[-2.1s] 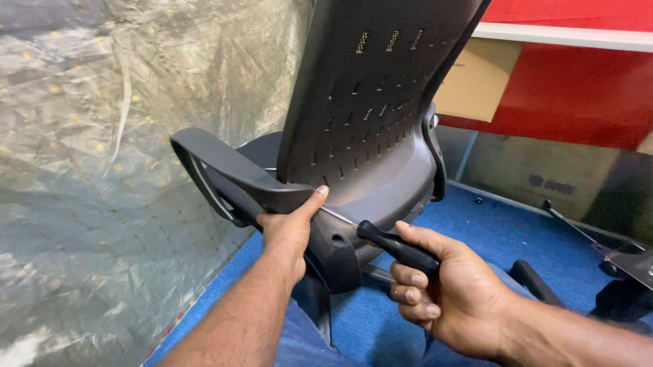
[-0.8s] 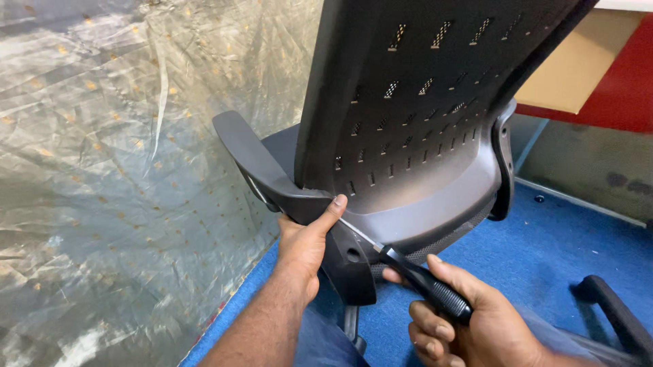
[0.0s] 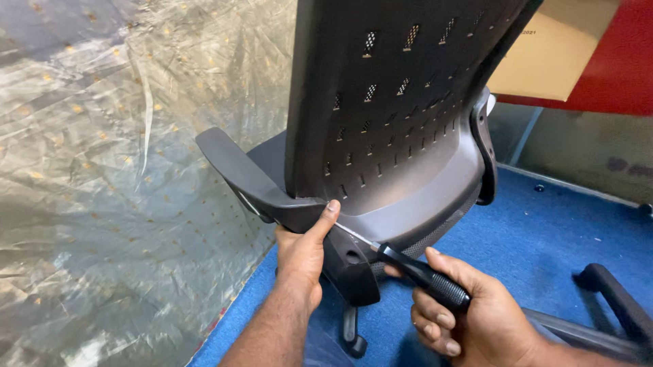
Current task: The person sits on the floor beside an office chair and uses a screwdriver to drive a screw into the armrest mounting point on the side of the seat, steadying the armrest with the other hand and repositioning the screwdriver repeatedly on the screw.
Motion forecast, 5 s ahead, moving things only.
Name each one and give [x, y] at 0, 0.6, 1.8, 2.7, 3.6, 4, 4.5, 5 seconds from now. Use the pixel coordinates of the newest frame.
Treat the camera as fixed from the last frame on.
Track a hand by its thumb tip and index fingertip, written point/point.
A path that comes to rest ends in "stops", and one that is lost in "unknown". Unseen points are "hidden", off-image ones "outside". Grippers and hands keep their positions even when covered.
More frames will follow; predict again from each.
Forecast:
left hand: [337, 205]/[314, 204] [342, 202]/[321, 197] [344, 203]/[307, 211] [345, 204]/[308, 212] [346, 204]/[306, 215] stops
right hand: [436, 247]/[394, 268] [432, 248]/[450, 326] [436, 253]/[411, 275] [438, 254]/[428, 291] [442, 244]/[428, 288] [428, 263]/[408, 253] [431, 246]/[428, 271] [422, 253]/[403, 262]

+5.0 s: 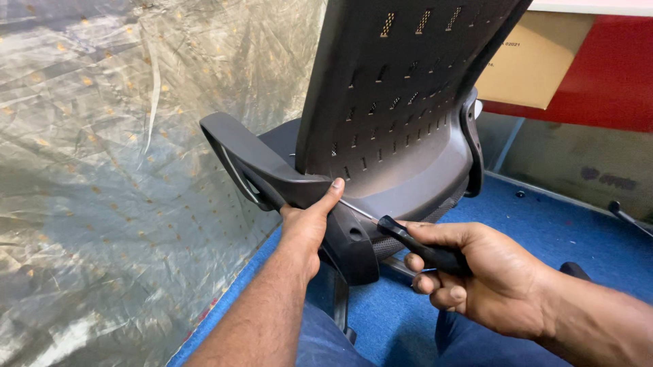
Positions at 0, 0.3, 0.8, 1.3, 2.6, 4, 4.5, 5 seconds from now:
black-handled screwdriver: [408, 239] [408, 239] [405, 242] [409, 241] [404, 241] [419, 240] [414, 233] [425, 225]
left hand: [342, 183]/[299, 201] [341, 184]/[301, 200] [342, 184]/[301, 201] [344, 187]/[303, 204] [344, 187]/[305, 202] [355, 184]/[312, 204] stops
right hand: [416, 227]/[397, 237] [417, 224]/[395, 234] [410, 233]/[395, 230] [421, 221]/[404, 239] [398, 244]/[386, 220] [420, 212]/[390, 247] [410, 233]/[398, 219] [447, 220]/[406, 217]

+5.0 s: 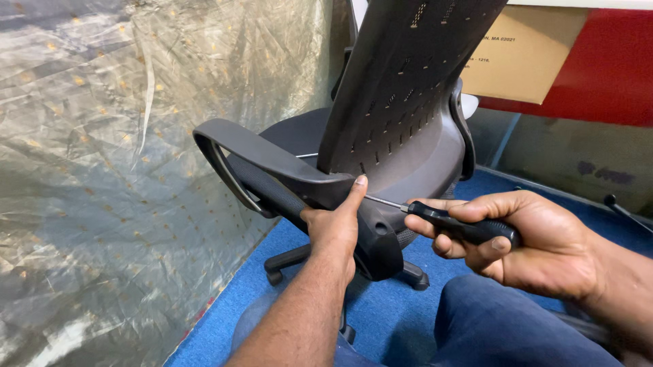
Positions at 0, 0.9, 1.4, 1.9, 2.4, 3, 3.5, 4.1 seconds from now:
black-handled screwdriver: [441, 219] [439, 225] [430, 229] [439, 228] [438, 228] [437, 225] [445, 218] [440, 219]
left hand: [363, 183]/[317, 202] [364, 185]/[314, 205] [364, 183]/[319, 203] [363, 184]/[317, 202] [362, 182]/[321, 201] [368, 187]/[322, 202] [366, 190]/[320, 205] [349, 181]/[332, 195]
right hand: [465, 214]/[419, 212] [449, 203]/[429, 230] [432, 221]/[421, 218] [440, 200]/[414, 235] [429, 204]/[407, 204] [443, 238]/[435, 217] [474, 198]/[443, 228] [468, 198]/[437, 217]

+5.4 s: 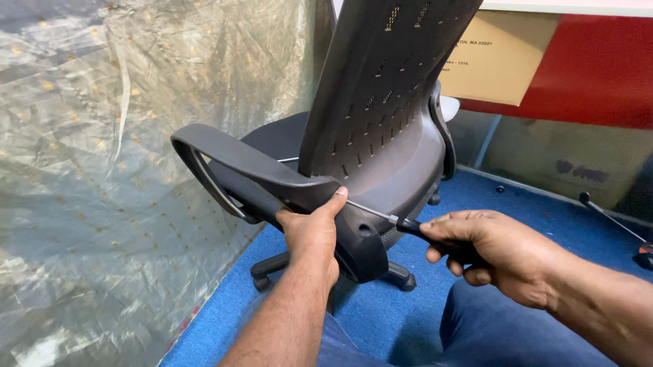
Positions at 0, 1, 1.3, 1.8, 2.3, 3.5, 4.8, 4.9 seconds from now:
black-handled screwdriver: [418, 230] [416, 230] [420, 238] [432, 243] [433, 260] [426, 279] [432, 271] [432, 268]
left hand: [345, 192]/[299, 194] [344, 192]/[308, 190] [344, 191]/[310, 190] [363, 225]/[324, 204] [360, 216]/[285, 203] [371, 235]/[318, 214] [357, 240]/[328, 217] [357, 240]/[327, 216]
right hand: [428, 222]/[431, 239] [416, 226]/[419, 234] [418, 219]/[410, 234] [422, 244]/[430, 256] [428, 253]/[426, 261] [423, 283]/[422, 293] [443, 258]/[424, 275] [453, 257]/[426, 272]

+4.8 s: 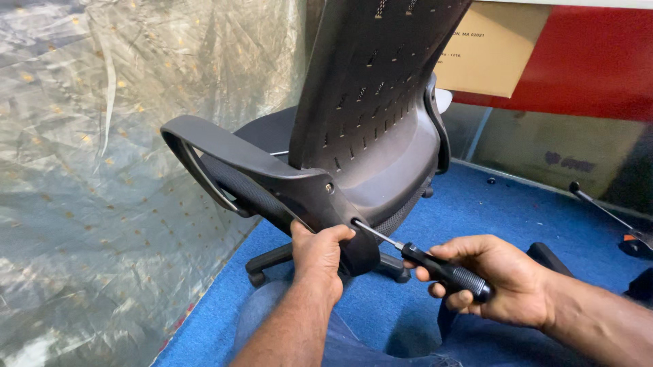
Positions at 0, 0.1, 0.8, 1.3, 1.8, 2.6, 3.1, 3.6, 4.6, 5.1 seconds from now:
black-handled screwdriver: [426, 262] [426, 259] [421, 255] [422, 255] [417, 252] [421, 258] [416, 259] [398, 250] [428, 249] [423, 248]
left hand: [351, 231]/[322, 209] [351, 232]/[321, 208] [354, 214]/[316, 200] [361, 215]/[317, 209] [359, 213]/[315, 216] stops
right hand: [438, 249]/[418, 266] [447, 248]/[420, 263] [429, 245]/[426, 265] [420, 244]/[400, 244] [409, 255]/[397, 240] [422, 233]/[404, 257] [409, 238]/[389, 238] [398, 263]/[377, 232] [437, 241]/[413, 245] [422, 263]/[400, 231]

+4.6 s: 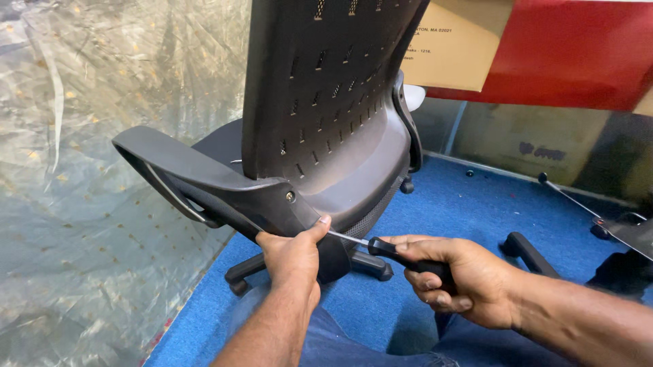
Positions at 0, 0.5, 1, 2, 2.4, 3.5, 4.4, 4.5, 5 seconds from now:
black-handled screwdriver: [396, 254] [389, 254] [395, 247] [385, 254] [393, 265] [387, 267] [385, 272] [385, 270] [378, 271]
left hand: [327, 218]/[284, 218] [325, 219]/[283, 222] [324, 217]/[283, 218] [326, 218]/[283, 223] [329, 218]/[285, 224] [322, 226]/[272, 220] stops
right hand: [403, 245]/[382, 250] [387, 271]/[365, 238] [418, 223]/[405, 259] [395, 257]/[369, 247] [405, 253]/[382, 256] [379, 249]/[381, 277] [378, 250]/[360, 279] [377, 250]/[361, 280] [364, 255]/[363, 284]

